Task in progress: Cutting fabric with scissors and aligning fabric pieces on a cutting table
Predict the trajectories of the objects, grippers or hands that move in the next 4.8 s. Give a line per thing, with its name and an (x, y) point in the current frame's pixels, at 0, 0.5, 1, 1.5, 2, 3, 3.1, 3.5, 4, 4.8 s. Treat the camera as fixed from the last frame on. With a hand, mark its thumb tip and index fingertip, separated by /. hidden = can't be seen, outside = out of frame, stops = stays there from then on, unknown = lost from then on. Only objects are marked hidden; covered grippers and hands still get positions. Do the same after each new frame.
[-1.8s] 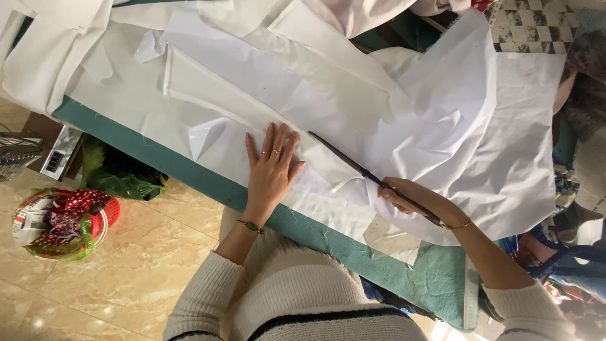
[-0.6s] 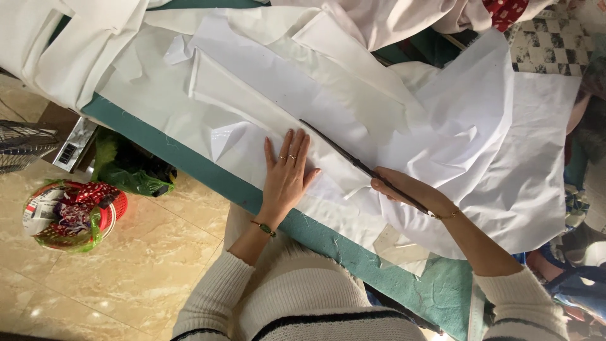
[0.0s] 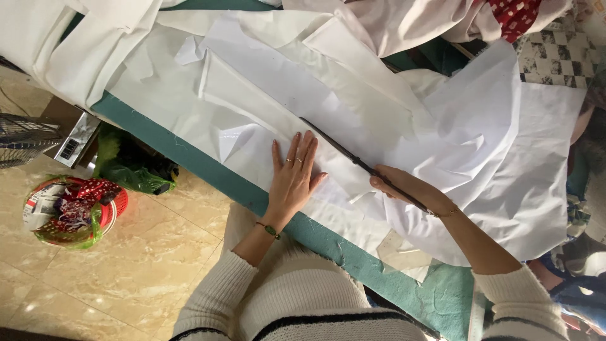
large black scissors: (358, 161) (352, 157) (342, 149) (341, 148) (327, 137) (307, 120) (305, 119) (301, 116) (290, 109) (269, 95)
left hand: (327, 172)/(317, 140) (326, 171)/(315, 138) (326, 172)/(314, 137) (309, 154)/(297, 122) (261, 112)/(240, 81) (260, 111)/(234, 78) (260, 111)/(234, 77) (258, 111)/(232, 77) (258, 110)/(229, 75) (255, 108)/(226, 74)
right hand: (370, 180)/(374, 185) (363, 174)/(368, 179) (347, 164)/(359, 174) (352, 164)/(361, 171) (339, 154)/(348, 159) (314, 136)/(327, 144) (312, 136)/(327, 144) (308, 131)/(323, 142) (295, 123)/(310, 133) (275, 112)/(293, 120)

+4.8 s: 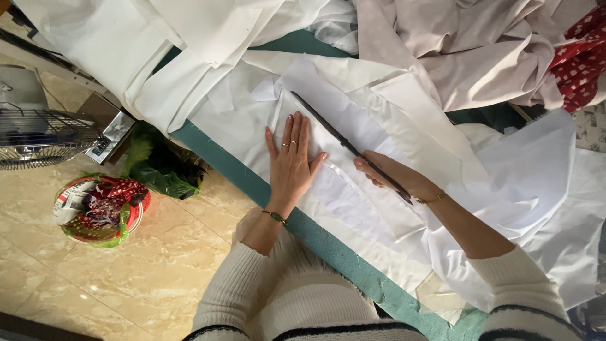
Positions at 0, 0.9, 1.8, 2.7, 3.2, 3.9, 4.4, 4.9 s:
large black scissors: (347, 144) (342, 142) (343, 146) (337, 137) (335, 135) (404, 129) (475, 270) (480, 294)
large pale lavender fabric sheet: (526, 208) (526, 208) (526, 208) (526, 208) (526, 208) (526, 208) (526, 208) (537, 225)
right hand: (352, 161)/(366, 170) (348, 158)/(358, 168) (348, 163)/(359, 173) (343, 153)/(356, 163) (340, 147)/(353, 157) (399, 154)/(398, 160) (452, 288)/(472, 292) (459, 313)/(479, 316)

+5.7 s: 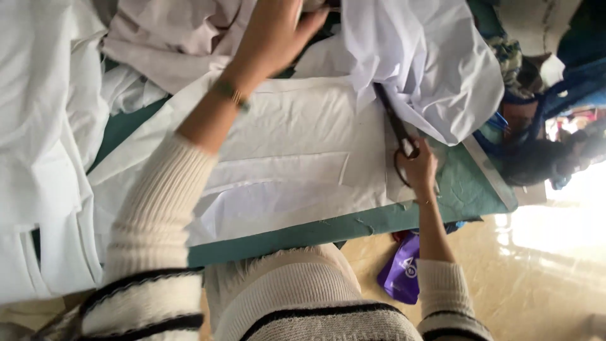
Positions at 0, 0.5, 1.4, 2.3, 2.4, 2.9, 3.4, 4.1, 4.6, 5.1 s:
large black scissors: (399, 131) (410, 124) stops
white sewn collar piece: (260, 171) (260, 171) (259, 168) (258, 167) (257, 166) (252, 163) (256, 170) (269, 148) (270, 147) (270, 213)
large pale lavender fabric sheet: (405, 79) (372, 89) stops
curved pale lavender fabric scrap: (260, 201) (259, 198) outside stops
right hand: (400, 152)/(411, 135) (412, 144)/(424, 121) (340, 172)/(352, 173) (347, 167)/(352, 169) (344, 166)/(349, 164) (274, 162)/(277, 150) (307, 162)/(309, 165) (374, 153)/(367, 156) (371, 152)/(368, 156) (338, 198)/(337, 193)

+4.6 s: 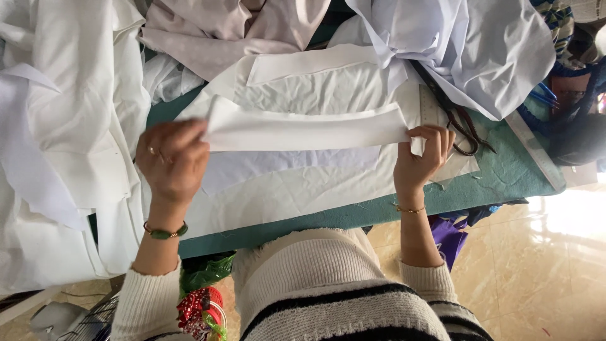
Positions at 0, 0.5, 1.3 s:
white sewn collar piece: (308, 132) (303, 199) (296, 200)
left hand: (202, 129)/(206, 146) (223, 202)/(225, 193) (209, 167)/(199, 161)
right hand: (412, 133)/(410, 138) (373, 183)/(371, 178) (369, 149)/(382, 151)

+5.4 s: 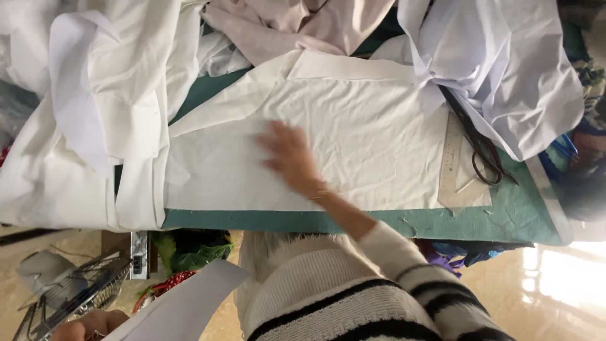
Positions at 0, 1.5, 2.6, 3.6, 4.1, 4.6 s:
pale lavender collar-shaped cut piece: (185, 308) (327, 162) (336, 161) (331, 161) (320, 162) (318, 162)
left hand: outside/(56, 330) (253, 150)/(243, 149) (258, 159)/(250, 143) (238, 148)/(238, 136) (336, 186)/(343, 161) (360, 194)/(361, 160)
right hand: (264, 165)/(259, 139) (403, 155)/(409, 147) (411, 167)/(422, 167) (415, 169)/(421, 169) (411, 165)/(419, 168) (415, 165)/(423, 156)

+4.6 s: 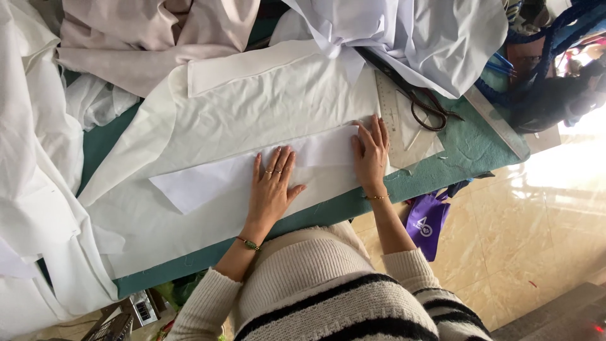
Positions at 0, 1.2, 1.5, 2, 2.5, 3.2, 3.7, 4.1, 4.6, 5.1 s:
pale lavender collar-shaped cut piece: (254, 169) (265, 163) (265, 163) (269, 159) (277, 162) (272, 160) (274, 159) (262, 162) stops
left hand: (306, 186)/(294, 153) (342, 178)/(334, 144) (343, 177)/(337, 143) (251, 197)/(230, 170) (183, 202)/(180, 194) (178, 196)/(169, 191) (176, 195)/(166, 190) (175, 194)/(160, 186) (168, 197)/(153, 181) (208, 191)/(183, 173)
right hand: (353, 136)/(358, 124) (367, 138)/(366, 124) (351, 147)/(346, 137) (344, 144)/(347, 129) (234, 173)/(224, 167) (223, 165)/(225, 159) (221, 160)/(223, 158) (196, 199)/(179, 191) (189, 211)/(181, 190) (289, 169)/(288, 142)

